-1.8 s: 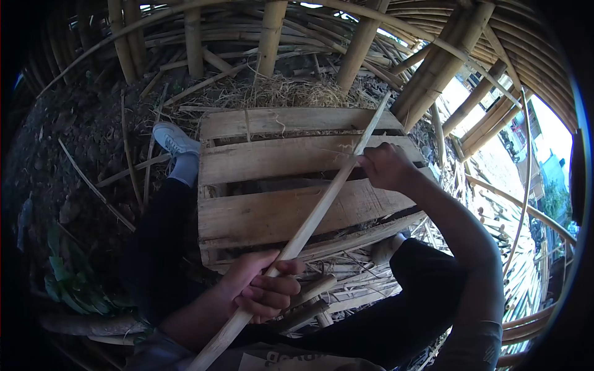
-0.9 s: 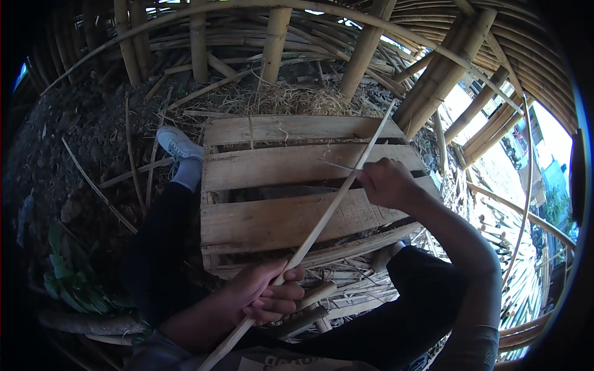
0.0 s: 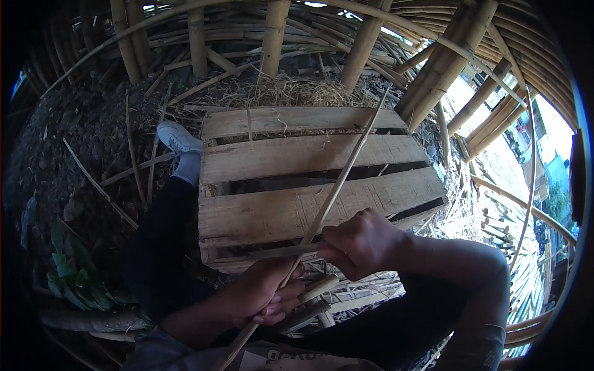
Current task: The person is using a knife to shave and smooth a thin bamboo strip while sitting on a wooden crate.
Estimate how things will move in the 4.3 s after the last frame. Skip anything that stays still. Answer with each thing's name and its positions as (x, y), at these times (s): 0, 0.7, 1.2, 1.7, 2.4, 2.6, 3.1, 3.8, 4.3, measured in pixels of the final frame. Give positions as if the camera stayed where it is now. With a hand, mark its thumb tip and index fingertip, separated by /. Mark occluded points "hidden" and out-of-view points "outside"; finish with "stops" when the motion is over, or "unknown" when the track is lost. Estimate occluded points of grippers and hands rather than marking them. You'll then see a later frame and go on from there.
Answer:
long pale bamboo strip: (314, 227) (310, 219) (298, 222) (299, 222) (297, 219) (305, 219) (303, 218) stops
pink-handled knife: (311, 248) (310, 224) (331, 179) (314, 210) (321, 199) (377, 128) (336, 169) (330, 178) (317, 191)
left hand: (293, 250)/(296, 278) (285, 242)/(278, 263) (276, 234)/(269, 254) (280, 240)/(271, 260) (275, 245)/(265, 265) (281, 246)/(270, 266) (281, 243)/(272, 263) (275, 238)/(266, 258) (279, 240)/(268, 262)
right hand: (324, 252)/(339, 246) (327, 226)/(337, 222) (339, 188)/(354, 192) (327, 216)/(343, 213) (334, 197)/(347, 197) (375, 139)/(388, 147) (339, 188)/(352, 191) (332, 194)/(346, 197) (328, 197)/(342, 198)

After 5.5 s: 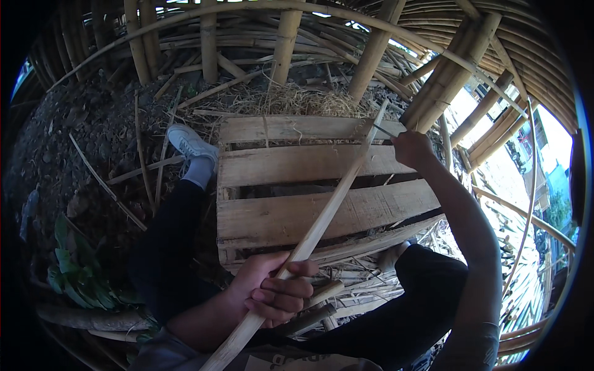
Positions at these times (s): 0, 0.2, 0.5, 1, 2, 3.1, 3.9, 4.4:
long pale bamboo strip: (317, 227) (309, 223) (316, 225) (316, 225) (312, 226) (245, 177) (250, 181) (237, 177)
pink-handled knife: (390, 135) (356, 167) (326, 217) (342, 175) (320, 219) (391, 141) (332, 130) (348, 131)
left hand: (299, 252)/(288, 268) (287, 247)/(279, 264) (295, 247)/(289, 267) (294, 245)/(285, 263) (293, 250)/(284, 267) (231, 212)/(227, 231) (231, 212)/(227, 234) (216, 211)/(214, 232)
right hand: (387, 139)/(399, 146) (358, 167)/(369, 179) (334, 222)/(351, 223) (350, 180)/(362, 188) (333, 222)/(345, 219) (399, 160)/(389, 142) (356, 152)/(341, 134) (363, 155)/(354, 136)

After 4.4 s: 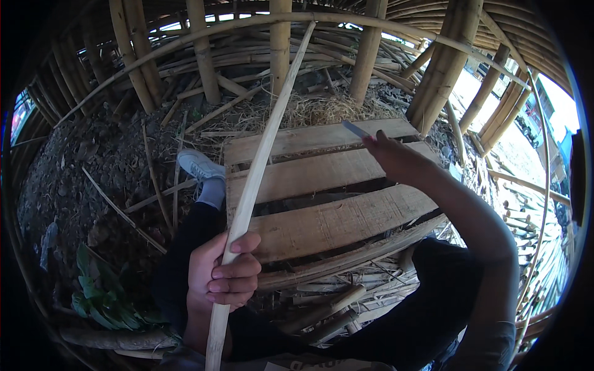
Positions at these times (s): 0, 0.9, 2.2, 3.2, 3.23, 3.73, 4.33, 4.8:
long pale bamboo strip: (249, 195) (254, 199) (234, 202) (232, 209) (228, 209) (204, 203) (192, 191) (179, 188)
pink-handled knife: (362, 134) (375, 181) (365, 205) (428, 178) (440, 176) (286, 138) (261, 99) (310, 7)
short thin bamboo sliver: (275, 147) (275, 147) (275, 147) (275, 147) (275, 147) (275, 147) (262, 114) (312, 41)
left hand: (232, 228)/(230, 249) (233, 227)/(233, 247) (222, 220)/(223, 239) (216, 222)/(217, 240) (216, 222)/(216, 239) (196, 218)/(198, 231) (182, 217)/(186, 226) (174, 214)/(177, 227)
right hand: (380, 157)/(369, 139) (396, 187)/(375, 182) (396, 234)/(376, 203) (439, 210)/(434, 178) (441, 204)/(434, 173) (294, 152)/(306, 147) (270, 116)/(281, 115) (312, 28)/(335, 35)

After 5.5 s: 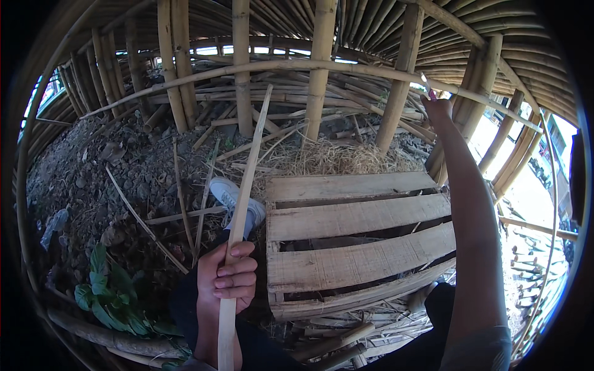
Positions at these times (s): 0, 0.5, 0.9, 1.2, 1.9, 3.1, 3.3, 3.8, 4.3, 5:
long pale bamboo strip: (239, 215) (281, 214) (365, 242) (371, 259) (384, 273) (365, 263) (367, 262) (355, 255) (352, 251) (350, 249)
pink-handled knife: (429, 89) (413, 170) (368, 258) (369, 253) (389, 238) (334, 319) (338, 320) (340, 310) (340, 305) (341, 290)
left hand: (230, 240)/(230, 254) (270, 251)/(270, 268) (327, 281)/(328, 299) (350, 287)/(356, 303) (354, 345)/(361, 349) (334, 319)/(337, 330) (336, 318)/(337, 329) (326, 312)/(325, 319) (325, 313)/(326, 320) (322, 302)/(322, 310)
right hand: (418, 97)/(426, 109) (409, 182)/(419, 188) (383, 256)/(387, 243) (380, 249)/(379, 243) (399, 231)/(397, 228) (349, 323)/(356, 317) (351, 323)/(360, 315) (351, 312)/(365, 306) (351, 295)/(365, 301) (354, 276)/(369, 283)

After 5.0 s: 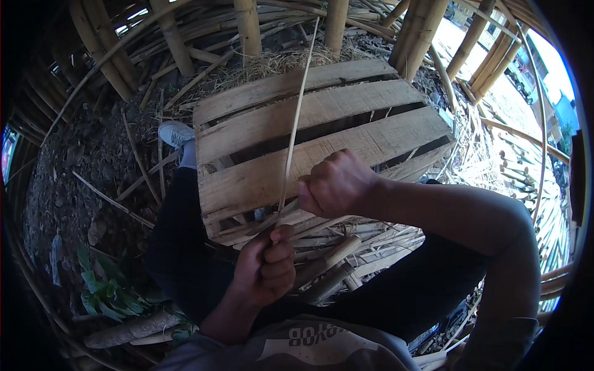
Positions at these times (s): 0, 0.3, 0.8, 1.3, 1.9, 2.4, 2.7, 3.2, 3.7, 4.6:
long pale bamboo strip: (291, 153) (291, 155) (285, 157) (293, 157) (303, 155) (301, 156) (299, 157) (297, 163) (284, 159) (275, 155)
pink-handled knife: (291, 206) (296, 184) (292, 219) (275, 240) (292, 192) (298, 172) (297, 210) (281, 249) (302, 194) (302, 157)
left hand: (273, 225)/(271, 234) (276, 234)/(274, 249) (275, 232)/(272, 246) (273, 238)/(271, 248) (284, 236)/(283, 253) (285, 246)/(282, 257) (281, 249)/(277, 258) (281, 250)/(275, 260) (260, 236)/(260, 242) (265, 230)/(262, 246)
right hand: (302, 186)/(326, 191) (310, 166)/(336, 180) (301, 201)/(329, 211) (290, 220)/(307, 212) (302, 197)/(320, 189) (306, 184)/(331, 182) (305, 217)/(330, 209) (300, 234)/(327, 224) (309, 193)/(336, 187) (303, 178)/(324, 173)

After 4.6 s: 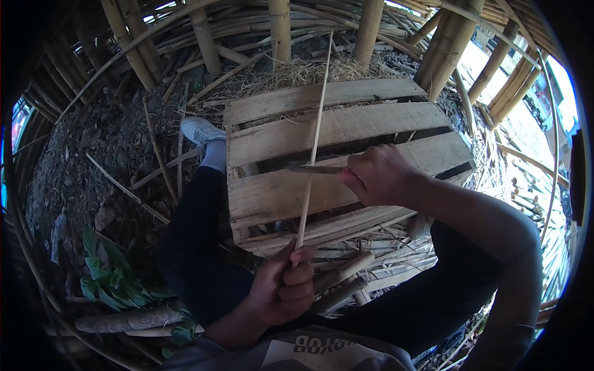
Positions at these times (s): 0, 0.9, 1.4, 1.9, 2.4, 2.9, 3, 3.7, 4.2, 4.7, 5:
long pale bamboo strip: (312, 167) (328, 178) (335, 175) (335, 177) (330, 178) (328, 179) (328, 175) (326, 177) (329, 175) (332, 177) (336, 175)
pink-handled knife: (336, 171) (319, 227) (330, 222) (316, 259) (335, 183) (326, 238) (327, 210) (322, 231) (335, 181) (343, 162) (331, 180)
left hand: (293, 240)/(291, 256) (310, 262)/(302, 275) (309, 249)/(321, 272) (309, 256)/(318, 277) (306, 252)/(315, 275) (304, 255)/(306, 275) (304, 252)/(306, 269) (303, 254)/(303, 271) (302, 252)/(306, 274) (307, 258)/(308, 281) (311, 258)/(315, 284)
right hand: (335, 191)/(354, 188) (332, 214)/(356, 213) (338, 226)/(357, 219) (324, 261)/(353, 251) (345, 193)/(371, 197) (331, 233)/(359, 229) (331, 218)/(358, 217) (327, 229)/(355, 223) (336, 193)/(361, 195) (354, 164)/(380, 173) (324, 202)/(359, 218)

